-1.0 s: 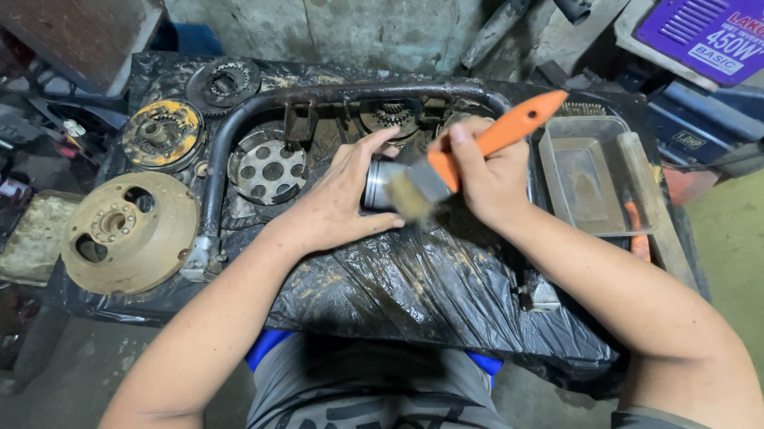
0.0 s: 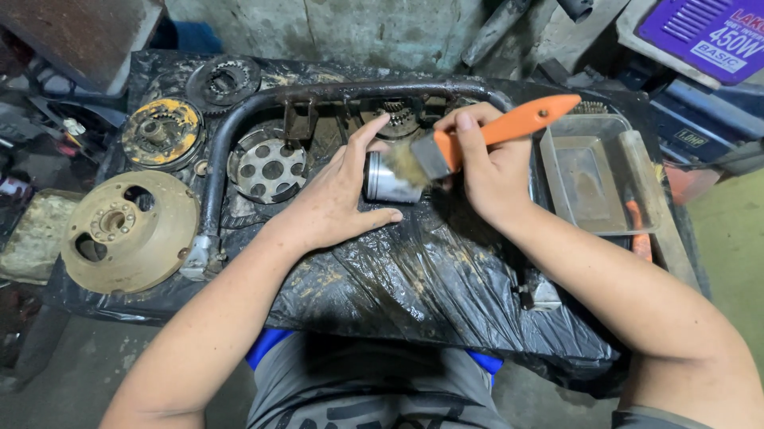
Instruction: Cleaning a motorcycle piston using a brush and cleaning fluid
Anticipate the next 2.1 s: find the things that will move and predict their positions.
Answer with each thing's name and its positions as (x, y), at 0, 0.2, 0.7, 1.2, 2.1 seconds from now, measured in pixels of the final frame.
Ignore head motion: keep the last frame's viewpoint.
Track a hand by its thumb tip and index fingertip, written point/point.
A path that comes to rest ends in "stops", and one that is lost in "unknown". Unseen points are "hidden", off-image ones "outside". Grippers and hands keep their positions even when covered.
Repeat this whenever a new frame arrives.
orange-handled paintbrush: (480, 139) (478, 138) (480, 138) (462, 128) (482, 118)
silver motorcycle piston: (394, 179) (391, 194) (393, 185) (395, 188) (396, 179)
left hand: (395, 217)/(386, 115) (396, 230)/(395, 127) (396, 212)/(391, 118) (392, 207)/(391, 155) (387, 213)/(389, 168)
right hand: (467, 112)/(444, 125) (467, 113)/(445, 125) (469, 118)/(447, 129) (411, 142)/(415, 139) (436, 119)/(431, 116)

